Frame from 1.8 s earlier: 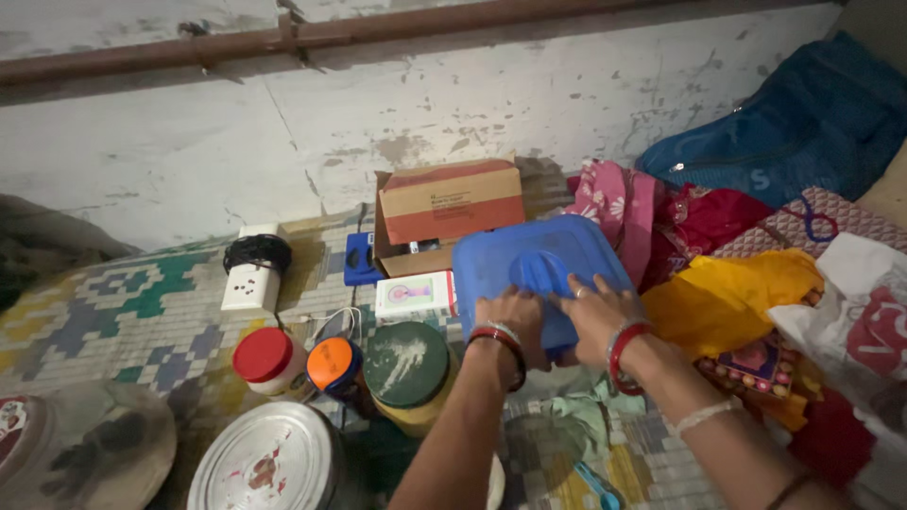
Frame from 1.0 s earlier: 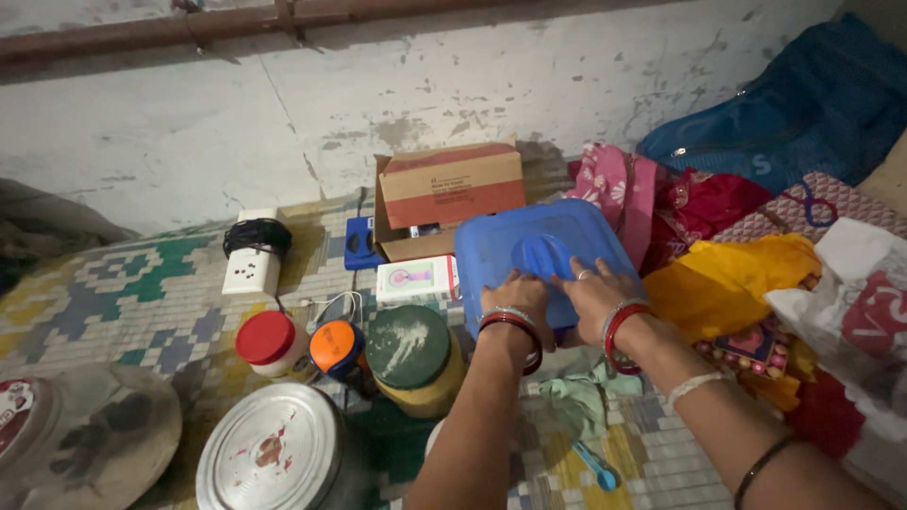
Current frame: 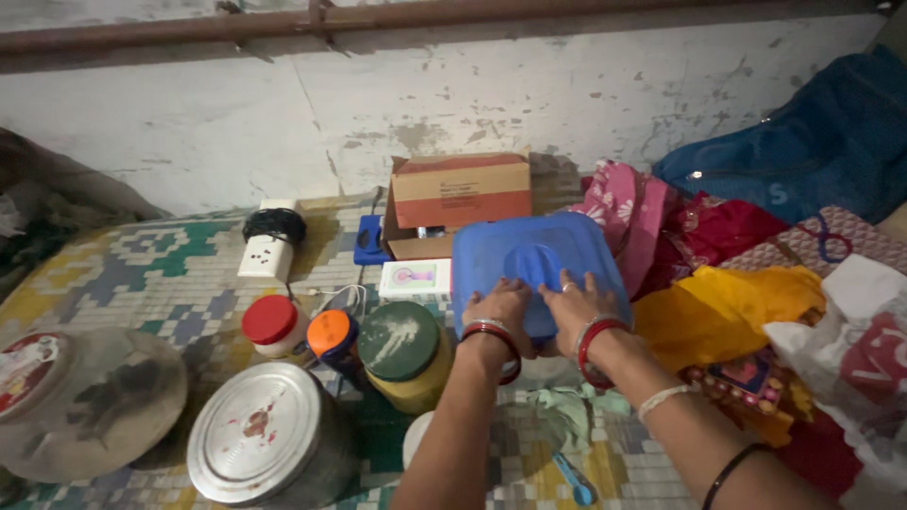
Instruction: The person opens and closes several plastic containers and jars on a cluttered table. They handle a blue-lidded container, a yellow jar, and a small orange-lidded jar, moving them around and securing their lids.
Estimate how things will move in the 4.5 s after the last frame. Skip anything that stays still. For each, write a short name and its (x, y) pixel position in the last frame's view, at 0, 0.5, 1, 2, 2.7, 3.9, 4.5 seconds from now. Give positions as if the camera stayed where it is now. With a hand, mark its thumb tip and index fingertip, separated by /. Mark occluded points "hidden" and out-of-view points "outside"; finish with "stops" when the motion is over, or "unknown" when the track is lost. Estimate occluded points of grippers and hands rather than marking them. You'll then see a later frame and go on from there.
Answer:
yellow jar: (410, 370) (410, 370) (410, 370) (405, 363) (396, 334) (455, 380) (666, 469)
dark green jar lid: (398, 340) (398, 340) (398, 340) (391, 327) (385, 293) (457, 310) (735, 417)
left hand: (530, 360)/(530, 288) (519, 365)/(520, 287) (492, 337)/(496, 279) (402, 350)/(398, 282) (392, 329)/(388, 250) (453, 413)/(458, 256) outside/(756, 357)
right hand: (545, 353)/(542, 285) (548, 347)/(530, 288) (509, 338)/(519, 280) (410, 347)/(413, 288) (398, 310)/(396, 254) (496, 331)/(498, 251) (741, 439)/(780, 349)

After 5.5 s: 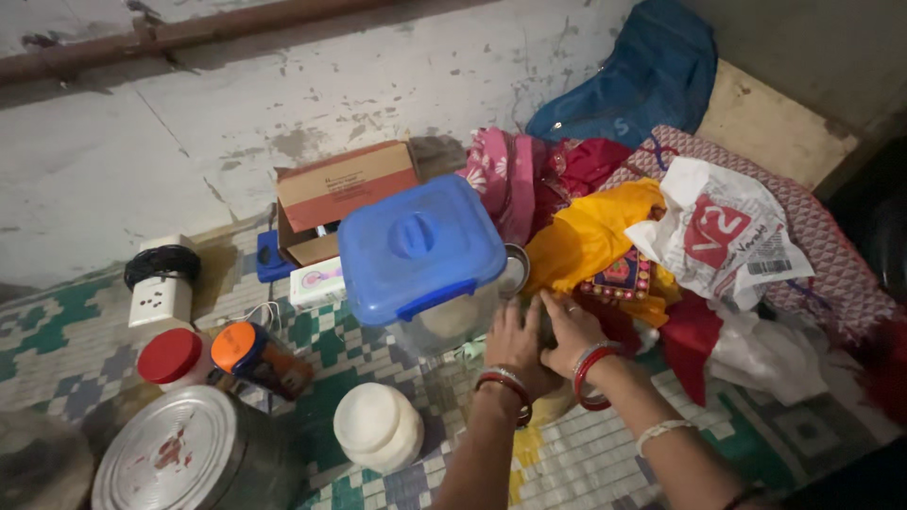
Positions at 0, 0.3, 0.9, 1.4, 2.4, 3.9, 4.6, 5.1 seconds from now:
dark green jar lid: (544, 330) (535, 317) (541, 319) (536, 323) (535, 321) (561, 317) (588, 319) (592, 352)
left hand: (558, 371)/(535, 290) (564, 371)/(513, 277) (573, 375)/(503, 284) (557, 388)/(502, 293) (562, 379)/(493, 292) (532, 339)/(514, 319) (545, 313)/(550, 303) (525, 304)/(530, 305)
right hand: (544, 354)/(545, 286) (530, 349)/(542, 282) (532, 348)/(549, 280) (527, 357)/(533, 285) (520, 352)/(523, 286) (533, 311)/(550, 266) (560, 298)/(577, 267) (565, 318)/(579, 293)

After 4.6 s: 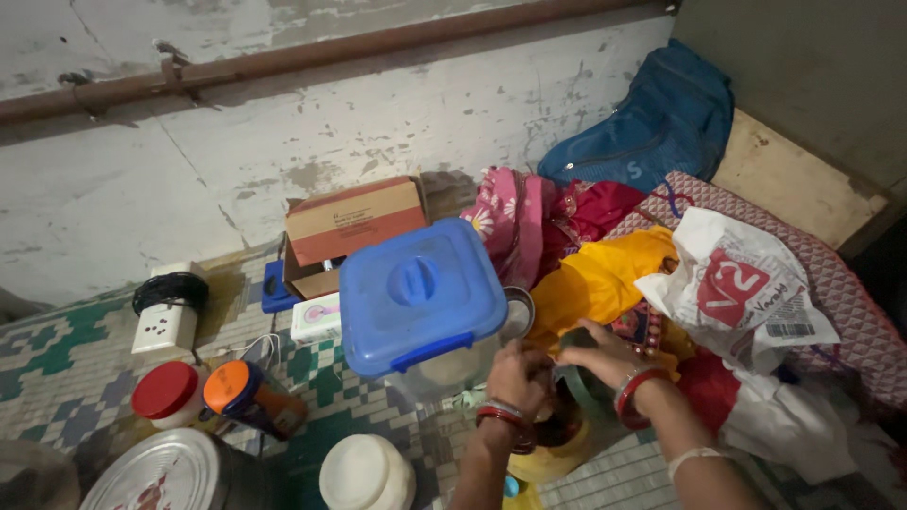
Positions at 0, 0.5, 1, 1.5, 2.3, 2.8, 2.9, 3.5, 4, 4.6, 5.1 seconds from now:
yellow jar: (553, 435) (549, 442) (549, 442) (549, 442) (561, 450) (556, 454) (556, 456) (558, 457) (553, 455) (541, 442) (541, 442)
dark green jar lid: (592, 378) (598, 411) (620, 440) (644, 472) stops
dark foil packet: (553, 404) (548, 394) (530, 386) (543, 404) (567, 413) (561, 425) (559, 428) (570, 435) (558, 439) (544, 420) (504, 392)
left hand: (545, 371)/(550, 360) (525, 356)/(531, 358) (512, 361)/(517, 359) (522, 403)/(512, 382) (543, 406)/(525, 387) (529, 403)/(524, 397) (529, 406)/(530, 405) (554, 404)/(533, 388) (541, 415)/(543, 395) (539, 379)/(530, 366) (495, 359)/(490, 346)
right hand: (561, 356)/(583, 321) (569, 373)/(586, 345) (538, 408)/(536, 359) (554, 394)/(546, 377) (578, 394)/(566, 387) (553, 435)/(551, 416) (562, 431)/(567, 414) (568, 425)/(565, 425) (570, 416)/(549, 391) (551, 373)/(544, 367) (518, 342)/(519, 337)

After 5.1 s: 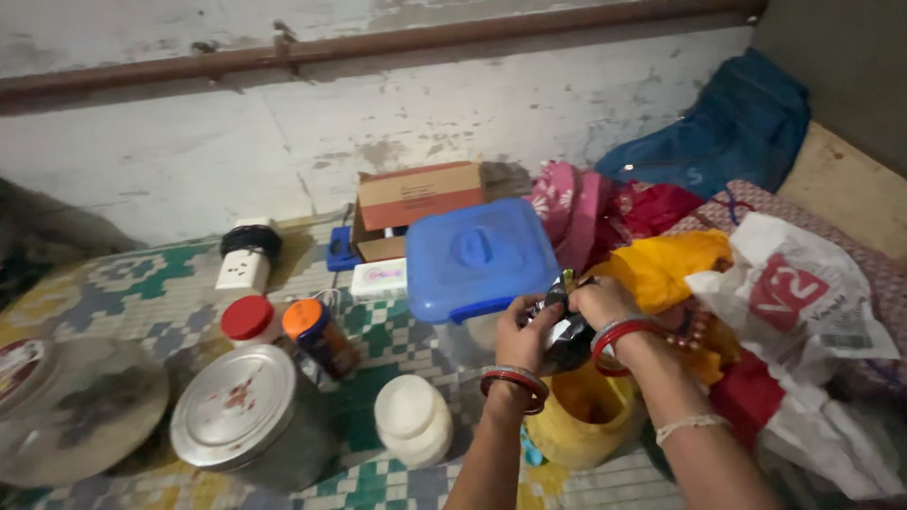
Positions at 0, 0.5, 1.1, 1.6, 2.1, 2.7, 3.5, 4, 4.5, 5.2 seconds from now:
dark foil packet: (561, 333) (481, 355) (415, 417) (453, 482) (501, 496) outside stops
orange and white packet: (585, 398) hidden hidden hidden hidden hidden hidden (595, 383) (601, 378) (594, 355)
left hand: (555, 306)/(549, 297) (446, 336)/(442, 334) (337, 399)/(347, 400) (402, 459)/(401, 456) (439, 503)/(442, 490) (546, 367)/(538, 371) (575, 315)/(591, 347) (573, 318)/(591, 347) (605, 384)/(583, 348) (590, 354)/(586, 339)
right hand: (574, 299)/(574, 297) (471, 328)/(475, 316) (378, 390)/(398, 382) (411, 428)/(418, 427) (470, 445)/(481, 449) (559, 364)/(549, 364) (579, 399)/(576, 400) (594, 397)/(596, 398) (596, 356)/(605, 354) (600, 306)/(600, 303)

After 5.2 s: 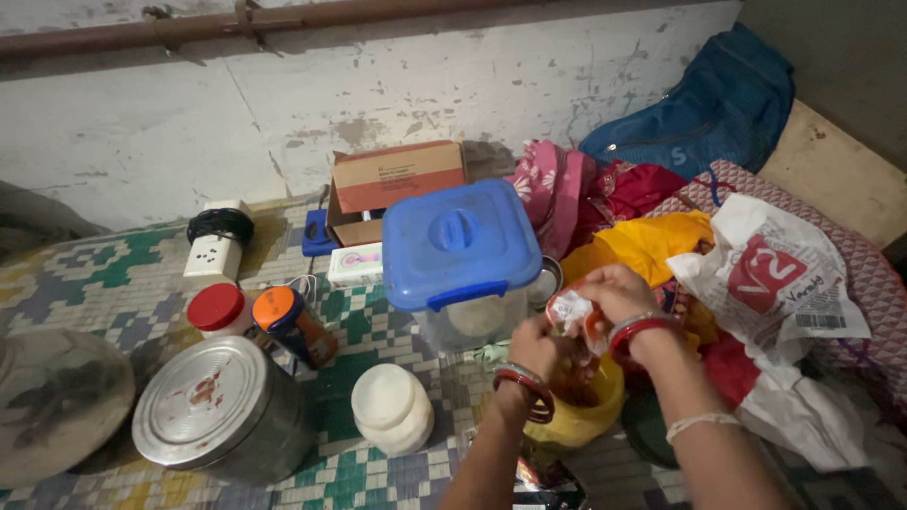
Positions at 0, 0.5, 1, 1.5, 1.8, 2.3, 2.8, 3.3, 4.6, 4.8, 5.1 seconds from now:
yellow jar: (577, 398) (577, 398) (577, 398) (577, 398) (577, 398) (577, 398) (567, 378) (581, 369) (576, 354) stops
orange and white packet: (575, 337) (529, 346) (457, 428) (445, 457) (424, 464) stops
left hand: (571, 336)/(567, 321) (510, 341)/(499, 333) (430, 426)/(423, 432) (429, 457)/(417, 458) (454, 417)/(442, 385) (536, 354)/(527, 333) (571, 372)/(537, 334) (588, 364)/(577, 321) (706, 391)/(723, 361) (689, 417)/(706, 379) (658, 419)/(649, 378)
right hand: (582, 287)/(581, 284) (526, 305)/(527, 305) (429, 404)/(427, 402) (430, 435)/(418, 427) (455, 397)/(447, 383) (542, 353)/(539, 347) (589, 364)/(580, 347) (618, 356)/(625, 333) (697, 369)/(707, 364) (684, 388)/(696, 384) (652, 396)/(654, 397)

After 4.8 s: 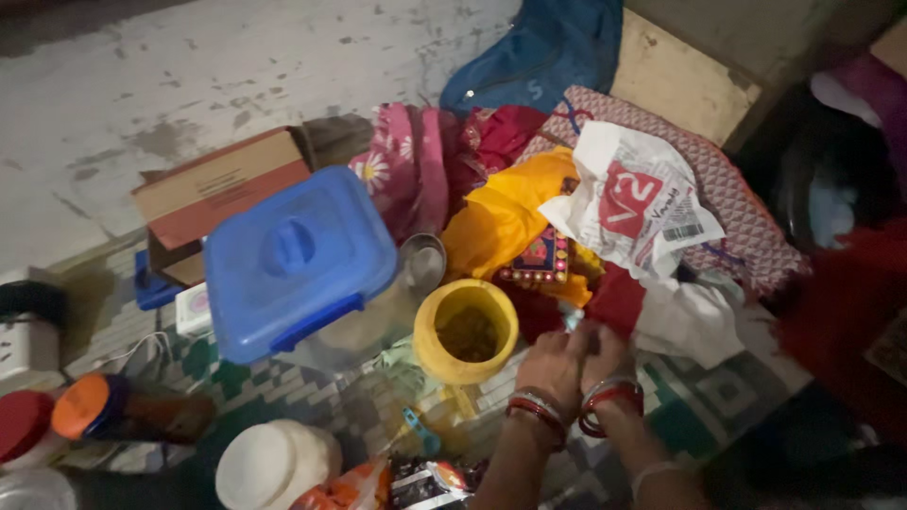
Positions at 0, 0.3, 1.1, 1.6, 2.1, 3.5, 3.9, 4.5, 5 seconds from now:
yellow jar: (465, 333) (465, 333) (465, 333) (465, 333) (465, 333) (465, 333) (465, 333) (465, 333) (478, 372)
dark green jar lid: hidden hidden (554, 349) (551, 312) (524, 266) (468, 315) (464, 316) (475, 310) (472, 325)
left hand: (576, 375)/(584, 331) (558, 375)/(544, 334) (568, 346)/(562, 345) (563, 318)/(558, 323) (541, 277)/(538, 271) (446, 314)/(416, 292) (425, 319)/(418, 283) (444, 302)/(434, 301) (449, 358)/(444, 339)
right hand: (573, 338)/(585, 328) (554, 346)/(558, 344) (559, 336)/(551, 337) (556, 301)/(563, 297) (539, 259)/(548, 252) (509, 315)/(519, 291) (494, 312)/(505, 285) (491, 296)/(512, 273) (470, 354)/(447, 291)

